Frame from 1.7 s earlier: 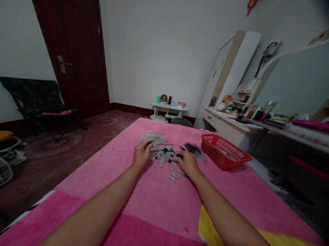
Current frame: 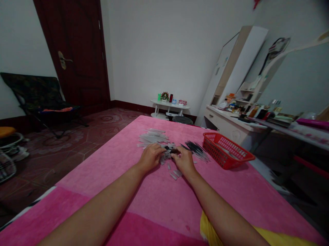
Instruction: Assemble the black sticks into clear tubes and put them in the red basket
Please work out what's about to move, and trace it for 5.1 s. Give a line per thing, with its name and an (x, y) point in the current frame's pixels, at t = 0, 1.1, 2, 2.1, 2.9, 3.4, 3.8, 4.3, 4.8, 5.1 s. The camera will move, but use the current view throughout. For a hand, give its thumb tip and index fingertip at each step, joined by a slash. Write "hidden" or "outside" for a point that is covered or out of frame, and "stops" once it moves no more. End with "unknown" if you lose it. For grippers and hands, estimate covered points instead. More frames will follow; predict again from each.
clear pen tube: (161, 150) (162, 151) (163, 151) (163, 151) (162, 152) (148, 136) (153, 141) stops
small clear pen cap: hidden hidden hidden hidden hidden (170, 159) (175, 151) (179, 149) stops
left hand: (164, 154)/(167, 152) (165, 153)/(168, 152) (165, 153)/(167, 152) (165, 153)/(167, 152) (164, 152)/(168, 151) (152, 137)/(152, 135) (158, 138)/(154, 139) stops
right hand: (173, 154)/(170, 153) (171, 151)/(171, 154) (171, 151)/(171, 156) (171, 151)/(171, 155) (172, 150)/(172, 158) (168, 160)/(171, 159) (175, 151)/(174, 149) (180, 149)/(178, 148) stops

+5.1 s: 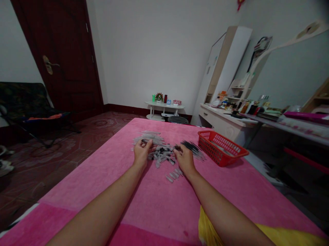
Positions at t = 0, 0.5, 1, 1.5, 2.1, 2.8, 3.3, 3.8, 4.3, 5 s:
clear pen tube: (149, 143) (150, 142) (151, 143) (155, 146) (157, 148) (160, 148) (163, 147) (219, 139) (222, 144) hidden
left hand: (153, 140)/(149, 141) (154, 140)/(150, 141) (156, 141)/(152, 142) (158, 145)/(152, 145) (160, 148)/(153, 147) (156, 142)/(153, 144) (159, 143)/(157, 142) (145, 140)/(146, 140) (146, 141)/(147, 141) (148, 142)/(150, 143)
right hand: (175, 150)/(173, 149) (174, 150)/(173, 149) (174, 151)/(172, 149) (176, 151)/(173, 150) (174, 157)/(174, 160) (174, 152)/(172, 149) (172, 151)/(170, 149) (223, 141)/(224, 140) (231, 142)/(231, 143) (215, 136)/(214, 132)

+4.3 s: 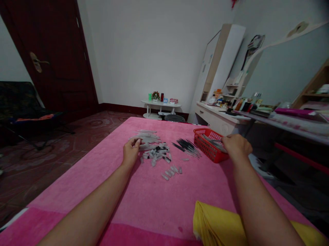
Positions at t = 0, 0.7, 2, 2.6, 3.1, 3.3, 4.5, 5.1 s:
clear pen tube: hidden hidden hidden (144, 141) (137, 140) (138, 141) (143, 143) (148, 142)
black pen refill stick: hidden hidden hidden hidden hidden (189, 150) (172, 139) (170, 141)
left hand: (141, 140)/(142, 140) (143, 141)/(145, 142) (146, 150)/(147, 149) (150, 142)/(150, 137) (141, 139)/(137, 139) (142, 139)/(137, 139) (147, 143)/(150, 138) (147, 145)/(152, 141)
right hand: (225, 139)/(224, 140) (209, 133)/(208, 130) (177, 153)/(175, 152) (172, 153)/(168, 151) (184, 152)/(183, 148) (189, 151)/(188, 149) (182, 145)/(177, 142) (182, 143)/(178, 142)

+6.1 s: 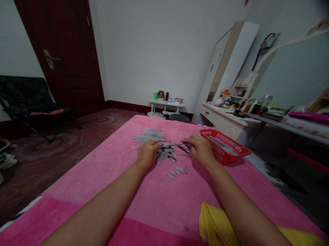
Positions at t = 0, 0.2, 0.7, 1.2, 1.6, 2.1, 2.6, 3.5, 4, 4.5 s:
small pen tip: hidden hidden hidden hidden (180, 161) (179, 151) (177, 154) (173, 152) (174, 150) (176, 150)
right hand: (190, 143)/(183, 144) (184, 145)/(178, 142) (179, 157)/(176, 157) (185, 170)/(183, 168) (182, 163)/(181, 163) (180, 152)/(178, 151) (180, 156)/(177, 154) (175, 153)/(172, 150) (176, 152)/(173, 148) (175, 150)/(177, 149)

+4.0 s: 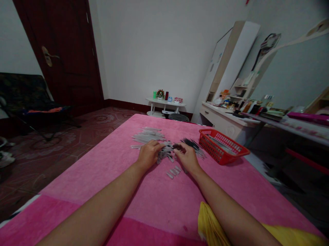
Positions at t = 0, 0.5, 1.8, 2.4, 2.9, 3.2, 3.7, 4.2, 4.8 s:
clear pen tube: (160, 145) (161, 145) (163, 146) (163, 146) (163, 147) (164, 147) (164, 146) (163, 146) (147, 139)
left hand: (160, 149)/(165, 146) (160, 149)/(166, 146) (162, 151)/(167, 148) (162, 151)/(168, 148) (163, 152)/(168, 149) (163, 152)/(168, 150) (163, 152)/(168, 149) (163, 152)/(167, 149) (154, 137)/(151, 137)
right hand: (175, 151)/(172, 147) (174, 149)/(177, 149) (175, 151)/(173, 150) (175, 148)/(175, 155) stops

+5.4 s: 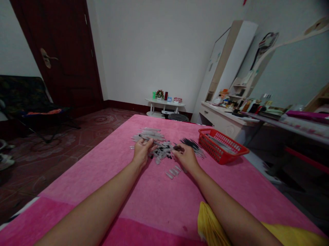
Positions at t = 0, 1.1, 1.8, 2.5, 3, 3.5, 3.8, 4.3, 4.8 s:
clear pen tube: (148, 140) (156, 146) (161, 139) (173, 135) (222, 135) hidden hidden hidden hidden
left hand: (154, 139)/(151, 138) (161, 142)/(156, 143) (165, 141)/(165, 139) (159, 139)/(159, 139) (156, 140)/(157, 141) (147, 145)/(149, 144) (150, 149)/(150, 146) stops
right hand: (173, 151)/(173, 151) (174, 151)/(171, 152) (162, 158)/(163, 159) (179, 147)/(180, 150) (225, 139)/(229, 140) (196, 144)/(194, 142) (184, 156)/(182, 153) (180, 155)/(179, 152) (171, 158)/(170, 153)

